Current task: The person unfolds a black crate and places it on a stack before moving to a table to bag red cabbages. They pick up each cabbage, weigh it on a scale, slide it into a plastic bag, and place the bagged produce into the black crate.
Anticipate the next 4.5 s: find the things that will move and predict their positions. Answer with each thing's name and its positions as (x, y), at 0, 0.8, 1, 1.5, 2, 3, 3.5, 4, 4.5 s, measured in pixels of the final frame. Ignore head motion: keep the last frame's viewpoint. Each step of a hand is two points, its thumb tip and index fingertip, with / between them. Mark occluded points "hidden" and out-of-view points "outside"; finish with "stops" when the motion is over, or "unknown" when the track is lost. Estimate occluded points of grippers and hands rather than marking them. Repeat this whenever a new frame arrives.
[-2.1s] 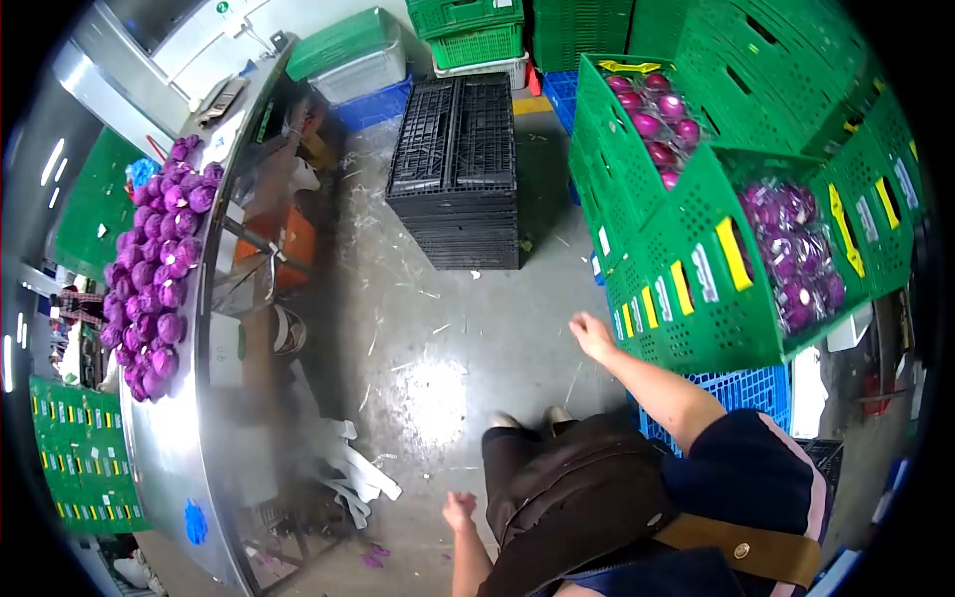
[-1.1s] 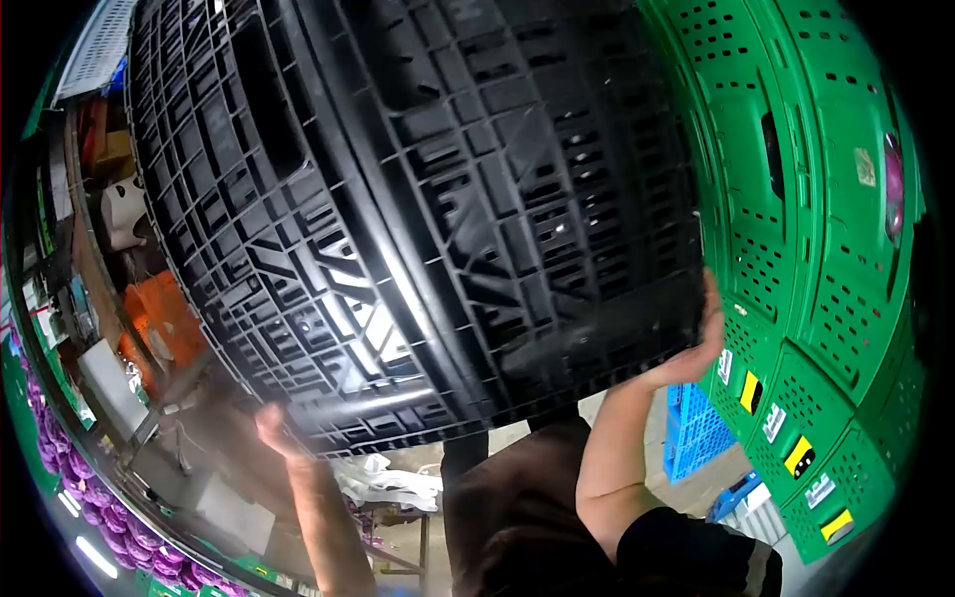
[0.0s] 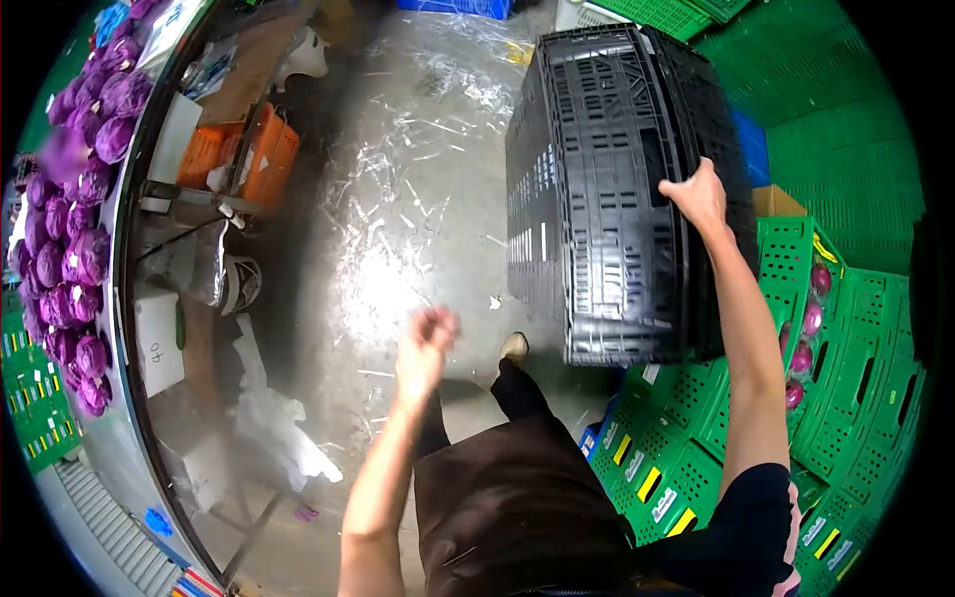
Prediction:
black folding crate: (634, 194) (248, 293) (306, 273) (310, 280) (332, 306) (327, 293) (349, 294) (332, 308) (330, 308)
left hand: (451, 321)/(446, 313) (124, 357)/(156, 359) (245, 362)/(238, 374) (277, 344)/(246, 331) (306, 392)/(280, 388) (302, 385)/(277, 384) (285, 417)/(308, 416) (282, 408)/(300, 386) (279, 401)/(296, 376)
right hand: (669, 185)/(702, 164) (357, 277)/(381, 279) (396, 302)/(407, 289) (395, 289)/(425, 260) (437, 329)/(445, 288) (411, 328)/(437, 291) (396, 264)/(395, 260) (457, 329)/(427, 325) (387, 364)/(395, 367)

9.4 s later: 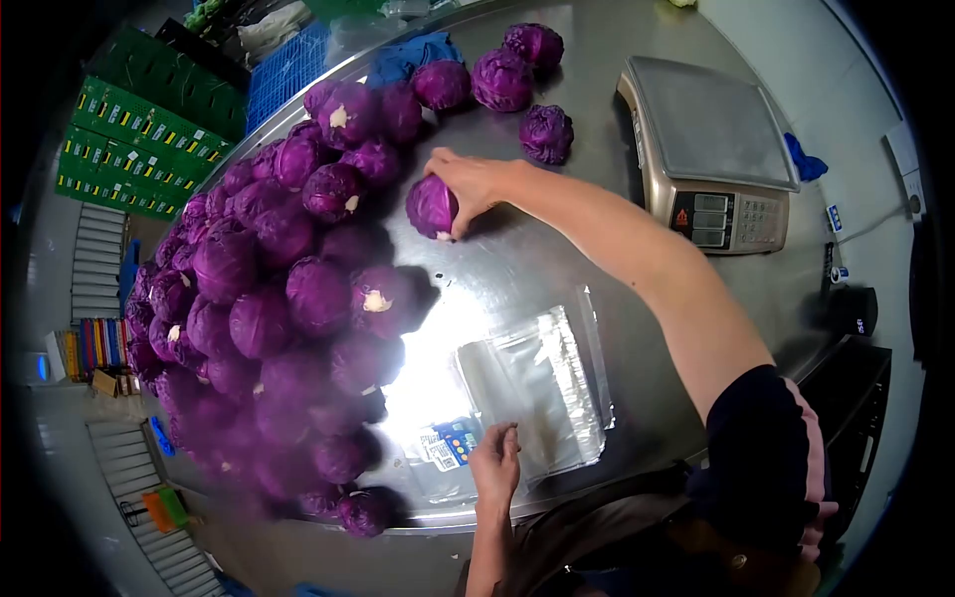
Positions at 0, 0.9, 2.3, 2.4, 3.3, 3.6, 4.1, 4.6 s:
red cabbage: (436, 206) (603, 475) (783, 428) (766, 410) (719, 444) (719, 444) (719, 444) (713, 484)
clear plastic bag with blue label: (507, 403) (522, 421) (727, 394) (712, 393) (679, 422) (679, 426) (669, 433) (710, 478)
left hand: (510, 432)/(511, 427) (554, 413)/(562, 405) (671, 465)/(664, 437) (662, 473)/(638, 445) (612, 479)/(612, 468) (589, 481)/(592, 453) (575, 454)/(617, 459) (662, 473)/(673, 446)
right hand: (456, 236)/(431, 174) (641, 451)/(589, 418) (767, 400)/(795, 384) (742, 400)/(759, 387) (625, 510)/(632, 507) (661, 546)/(662, 535) (691, 476)/(696, 467) (769, 470)/(768, 455)

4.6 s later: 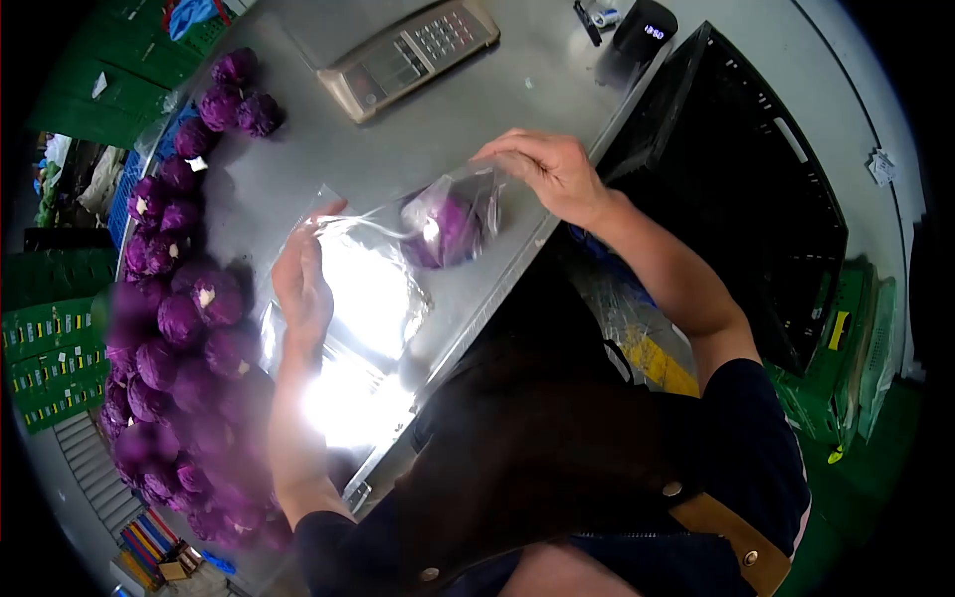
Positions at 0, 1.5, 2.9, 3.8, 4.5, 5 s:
red cabbage: (216, 296) (216, 296) (216, 296) (365, 211) (431, 248) (416, 148)
clear plastic bag with blue label: (433, 224) (469, 228) hidden hidden (697, 107) (697, 107)
clear plastic bag with blue label: hidden hidden (325, 311) (327, 310) (372, 227) (387, 143)
left hand: (315, 240)/(331, 218) (425, 216)/(435, 204) (362, 284)/(352, 293) (329, 311)/(328, 311) (350, 259)/(350, 247) (336, 225)/(333, 221)
right hand: (499, 164)/(486, 155) (476, 187)/(470, 167) (269, 227)/(244, 195) (329, 189)/(317, 196) (409, 206)/(414, 204) (385, 83)/(366, 70)

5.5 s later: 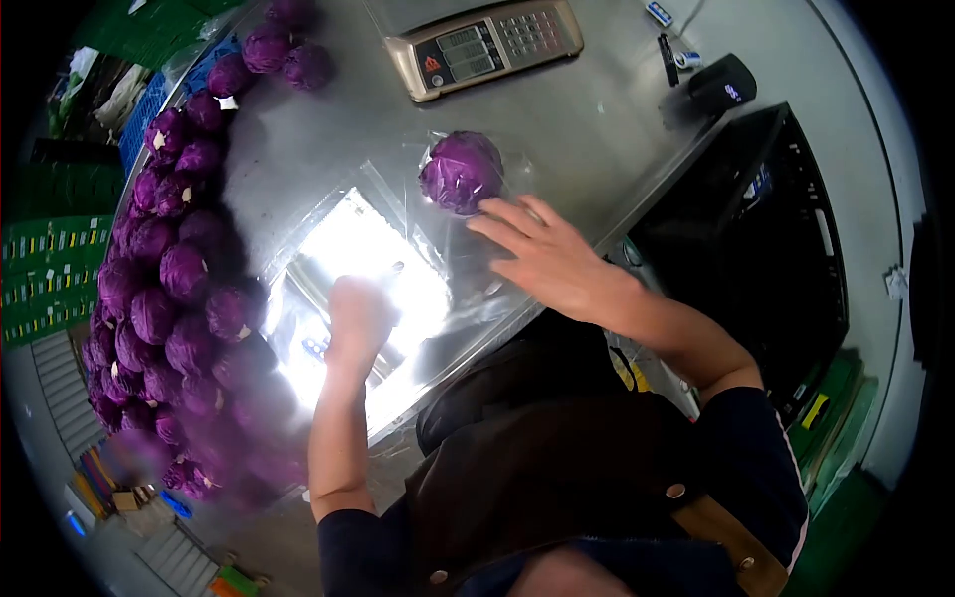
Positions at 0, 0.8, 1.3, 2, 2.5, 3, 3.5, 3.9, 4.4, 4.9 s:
red cabbage: (461, 172) (461, 172) (461, 172) (487, 272) (486, 291) (489, 281) (489, 302) (486, 294) (572, 275) (744, 224)
clear plastic bag with blue label: (466, 216) (484, 257) (470, 262) (496, 290) (493, 286) (496, 274) (494, 294) (498, 289) (607, 274) (745, 224)
left hand: (398, 276)/(386, 290) (420, 333)/(424, 324) (390, 351)/(389, 325) (419, 334)/(426, 334) (392, 321)/(389, 296) (386, 291)/(395, 290) (447, 262)/(438, 265) (503, 324)/(492, 262) (537, 224)/(552, 203) (483, 248)/(445, 246)
right hand: (519, 270)/(504, 266) (704, 411)/(700, 419) (529, 316)/(527, 297) (566, 282)/(562, 293) (536, 235)/(539, 270) (543, 242)/(543, 260) (540, 276)/(545, 303) (538, 281)/(550, 258) (659, 336)/(653, 226) (759, 223)/(739, 219)

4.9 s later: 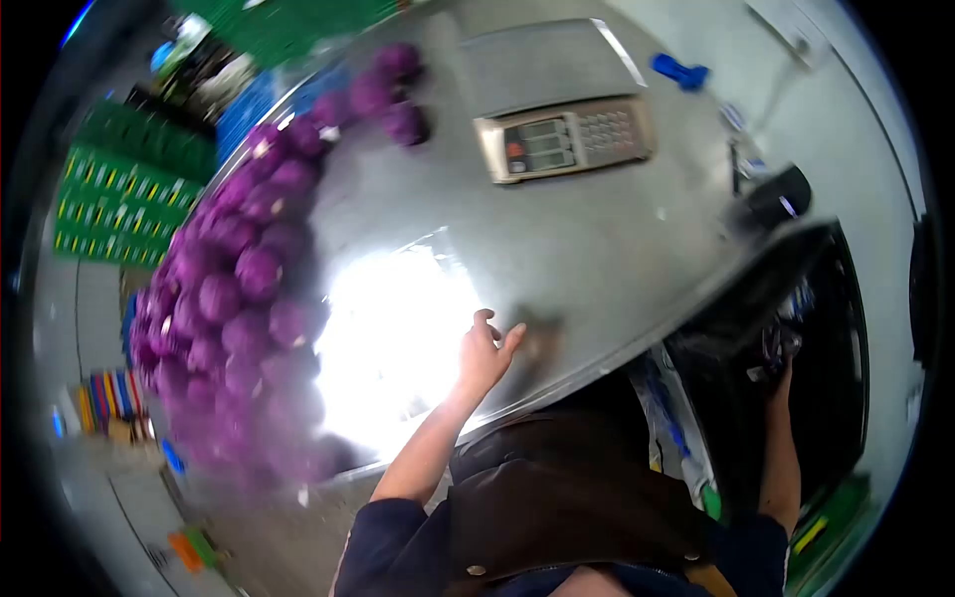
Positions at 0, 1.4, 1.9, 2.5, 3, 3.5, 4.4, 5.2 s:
red cabbage: (372, 93) (367, 99) (481, 244) (499, 288) (419, 394) (526, 334) (523, 242) (539, 261)
clear plastic bag with blue label: hidden (399, 335) (403, 330) (402, 338) (395, 356) (506, 308) (506, 300) (552, 311)
left hand: (524, 330)/(493, 318) (475, 333)/(451, 337) (443, 341)/(436, 335) (408, 345)/(404, 338) (381, 356)/(400, 350) (467, 322)/(467, 305) (464, 341)/(408, 305) (510, 315)/(511, 331)
right hand: (791, 344)/(774, 338) (377, 103)/(354, 80) (484, 259)/(473, 200) (513, 280)/(500, 255) (423, 378)/(405, 358) (569, 306)/(571, 314) (498, 277)/(477, 259) (521, 383)/(502, 371)

